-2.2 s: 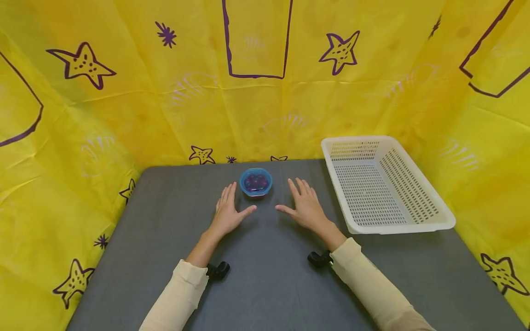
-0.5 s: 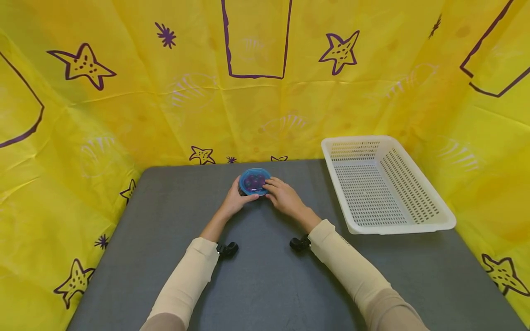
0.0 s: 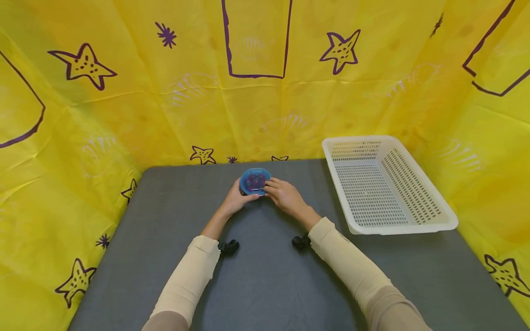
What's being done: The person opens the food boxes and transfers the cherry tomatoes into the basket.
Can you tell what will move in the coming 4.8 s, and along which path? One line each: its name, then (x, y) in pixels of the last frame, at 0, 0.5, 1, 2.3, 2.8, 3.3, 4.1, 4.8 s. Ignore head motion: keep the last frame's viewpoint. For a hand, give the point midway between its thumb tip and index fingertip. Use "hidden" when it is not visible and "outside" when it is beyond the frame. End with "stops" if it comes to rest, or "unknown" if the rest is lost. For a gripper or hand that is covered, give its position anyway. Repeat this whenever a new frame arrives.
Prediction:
blue plastic lid: (256, 181) (256, 181) (266, 181) (255, 181) (255, 181) (251, 179) (252, 179) (255, 174)
right hand: (261, 193) (261, 191) (254, 190) (257, 191) (255, 191) (254, 192) (259, 188) (262, 176)

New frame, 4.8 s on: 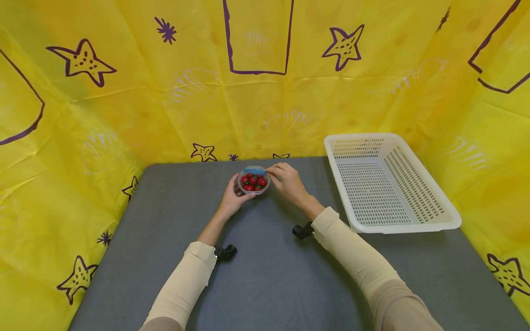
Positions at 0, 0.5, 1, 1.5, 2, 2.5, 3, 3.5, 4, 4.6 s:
blue plastic lid: (256, 172) (266, 165) (281, 165) (289, 173) (292, 177) (292, 180) stops
right hand: (263, 174) (274, 159) (289, 154) (296, 157) (296, 161) (297, 163) (297, 172) (295, 172) (288, 166) (270, 165)

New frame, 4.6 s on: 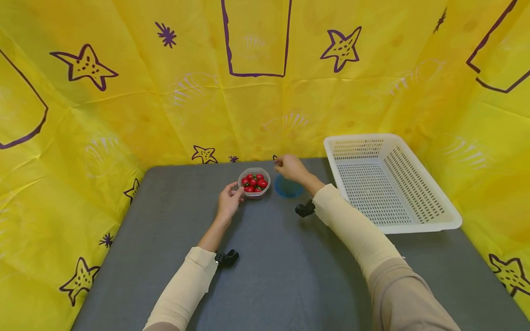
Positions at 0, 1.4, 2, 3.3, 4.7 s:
red cherry tomato: hidden hidden (260, 179) (302, 146) (343, 151)
right hand: (270, 167) (257, 186) (255, 183) (299, 146) (343, 150)

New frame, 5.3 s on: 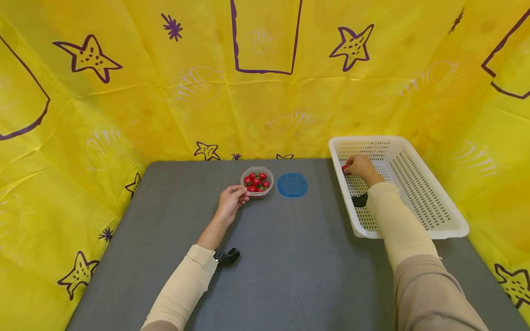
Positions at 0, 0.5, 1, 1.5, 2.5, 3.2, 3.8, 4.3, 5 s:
red cherry tomato: hidden hidden hidden hidden hidden (252, 176) (254, 174) (264, 159) (300, 135)
right hand: (344, 169) (348, 157) (330, 143) (292, 148) (252, 178) (249, 181) (248, 177) (256, 163) (292, 139)

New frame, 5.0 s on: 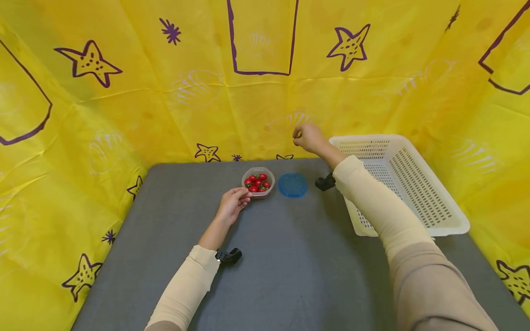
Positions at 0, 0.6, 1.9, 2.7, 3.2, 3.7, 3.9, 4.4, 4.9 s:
red cherry tomato: (299, 135) (339, 132) (361, 172) stops
right hand: (291, 139) (331, 135) (360, 167) (336, 140) (296, 148) (269, 170) (262, 178) (255, 189) (256, 192)

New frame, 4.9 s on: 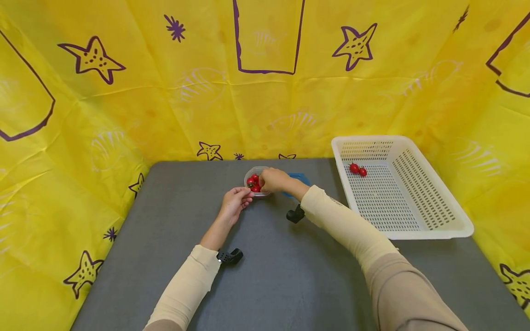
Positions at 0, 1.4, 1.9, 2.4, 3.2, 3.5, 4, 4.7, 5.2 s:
red cherry tomato: (262, 183) (289, 159) (323, 144) (351, 148) (371, 166) (371, 171) (371, 174) (370, 173) hidden
right hand: (258, 191) (284, 158) (320, 141) (350, 145) (372, 164) (374, 170) (373, 171) (344, 145) (315, 144)

